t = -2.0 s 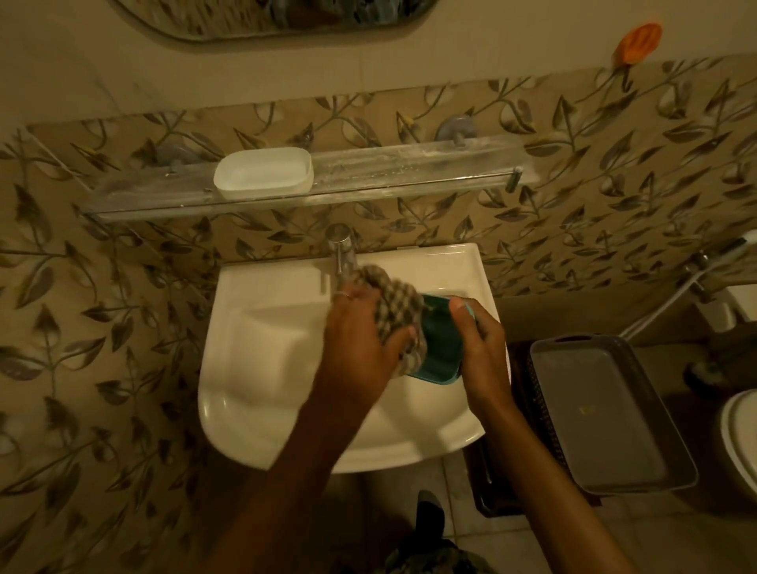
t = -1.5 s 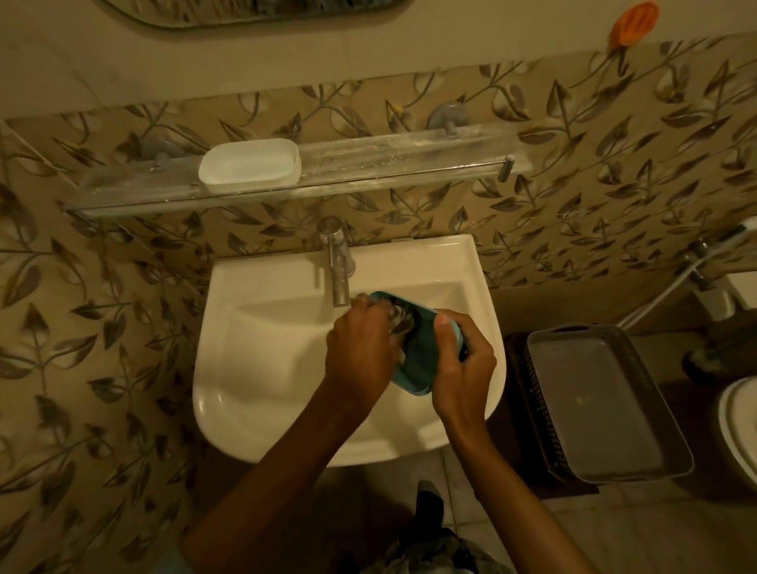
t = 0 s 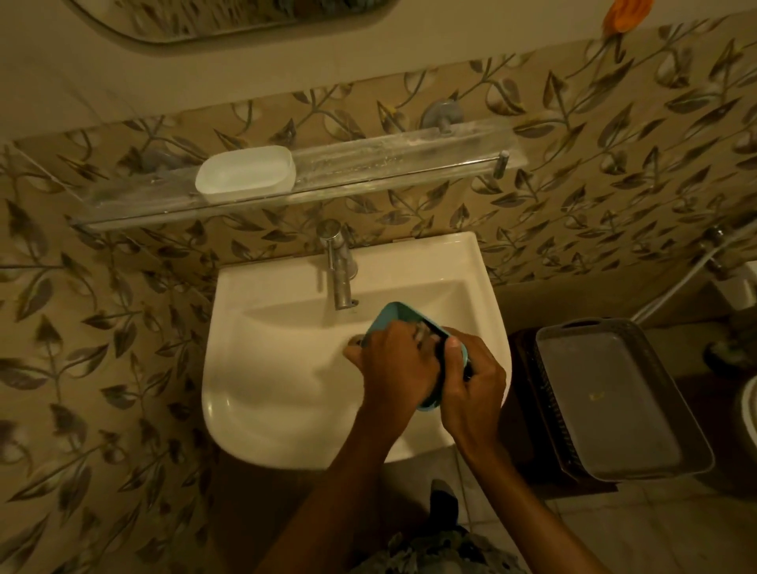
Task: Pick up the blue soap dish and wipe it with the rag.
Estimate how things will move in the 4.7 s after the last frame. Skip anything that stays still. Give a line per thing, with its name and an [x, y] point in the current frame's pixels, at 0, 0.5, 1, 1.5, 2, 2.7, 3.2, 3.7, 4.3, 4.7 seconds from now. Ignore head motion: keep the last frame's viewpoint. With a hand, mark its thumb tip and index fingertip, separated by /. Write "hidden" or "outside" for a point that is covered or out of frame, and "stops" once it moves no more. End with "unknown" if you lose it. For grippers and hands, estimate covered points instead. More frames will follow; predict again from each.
blue plastic soap dish: [412, 343] [416, 360] [405, 347] [439, 364] [455, 351] [439, 334] [429, 356] [426, 352] [405, 308] [421, 317]
checkered rag: [423, 341] [405, 342] [401, 336] [448, 375] [478, 378] [465, 357] [427, 365] [412, 350] [404, 324] [406, 312]
left hand: [429, 335]/[423, 350] [388, 306]/[380, 322] [380, 302]/[369, 313] [421, 392]/[430, 377] [427, 394]/[456, 387] [430, 373]/[449, 369] [389, 415]/[416, 383] [383, 386]/[399, 364] [402, 310]/[407, 309] [393, 312]/[385, 304]
right hand: [459, 335]/[438, 330] [447, 331]/[428, 324] [430, 309]/[407, 312] [438, 305]/[441, 353] [460, 291]/[451, 318] [441, 282]/[442, 307] [401, 291]/[413, 313] [396, 293]/[402, 311] [395, 275]/[396, 285] [428, 272]/[422, 280]

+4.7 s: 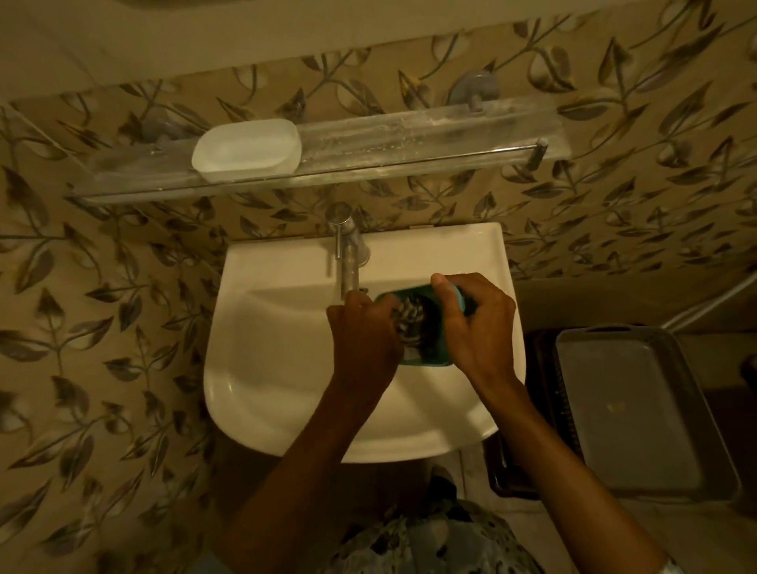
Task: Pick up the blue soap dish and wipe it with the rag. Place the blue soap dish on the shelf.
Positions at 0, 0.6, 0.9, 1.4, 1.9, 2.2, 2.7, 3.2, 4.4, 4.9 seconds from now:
blue plastic soap dish: [428, 324] [428, 322] [433, 320] [425, 345] [404, 312] [374, 239] [328, 100] [339, 100] [345, 117] [343, 120]
checkered rag: [409, 323] [346, 302] [262, 272] [303, 240] [255, 267] stops
left hand: [399, 313]/[392, 303] [317, 292]/[337, 289] [246, 277]/[252, 275] [287, 241]/[295, 252] [351, 326]/[354, 285] [336, 301]/[298, 209] [293, 143]/[256, 89] [301, 128]/[272, 85] [312, 151]/[287, 103] [289, 279]/[284, 272]
right hand: [440, 275]/[434, 282] [467, 285]/[453, 293] [477, 283]/[461, 292] [470, 309]/[451, 324] [438, 254]/[422, 268] [422, 153]/[410, 187] [360, 105]/[372, 53] [378, 98]/[388, 70] [380, 131]/[392, 106] [377, 214]/[394, 170]

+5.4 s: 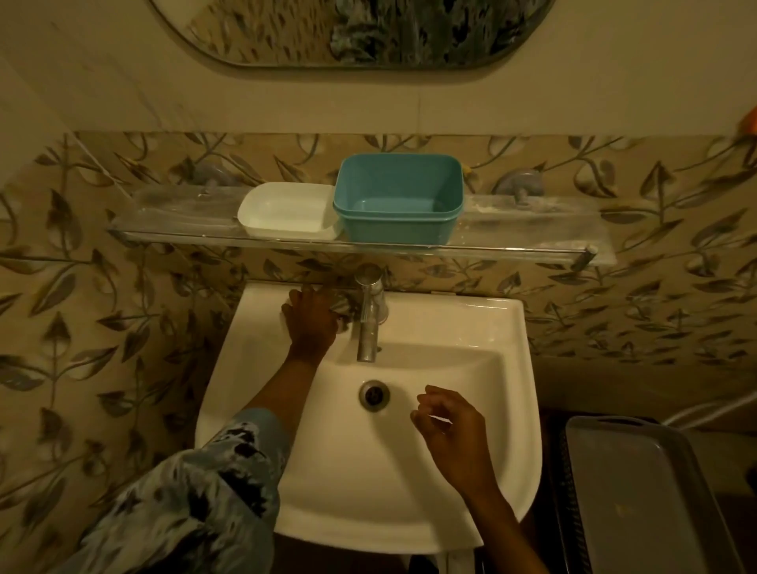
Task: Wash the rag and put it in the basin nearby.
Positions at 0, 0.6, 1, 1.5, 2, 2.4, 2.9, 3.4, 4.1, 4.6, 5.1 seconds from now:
checkered rag: [336, 307] [255, 430] [157, 571] outside outside hidden hidden hidden outside outside outside
left hand: [332, 317]/[322, 291] [281, 311]/[310, 313] [278, 326]/[324, 339] [326, 399]/[342, 387] [368, 401]/[391, 386] [397, 450]/[421, 527] [348, 427]/[365, 493] outside outside [662, 409]/[658, 408] [660, 503]/[659, 506]
right hand: [412, 414]/[415, 407] [332, 390]/[347, 351] [332, 393]/[331, 380] [382, 422]/[390, 403] [342, 518]/[423, 430] [457, 514]/[472, 467] [533, 524]/[513, 525] outside/[743, 515] outside outside/[751, 457] [746, 529]/[726, 519]

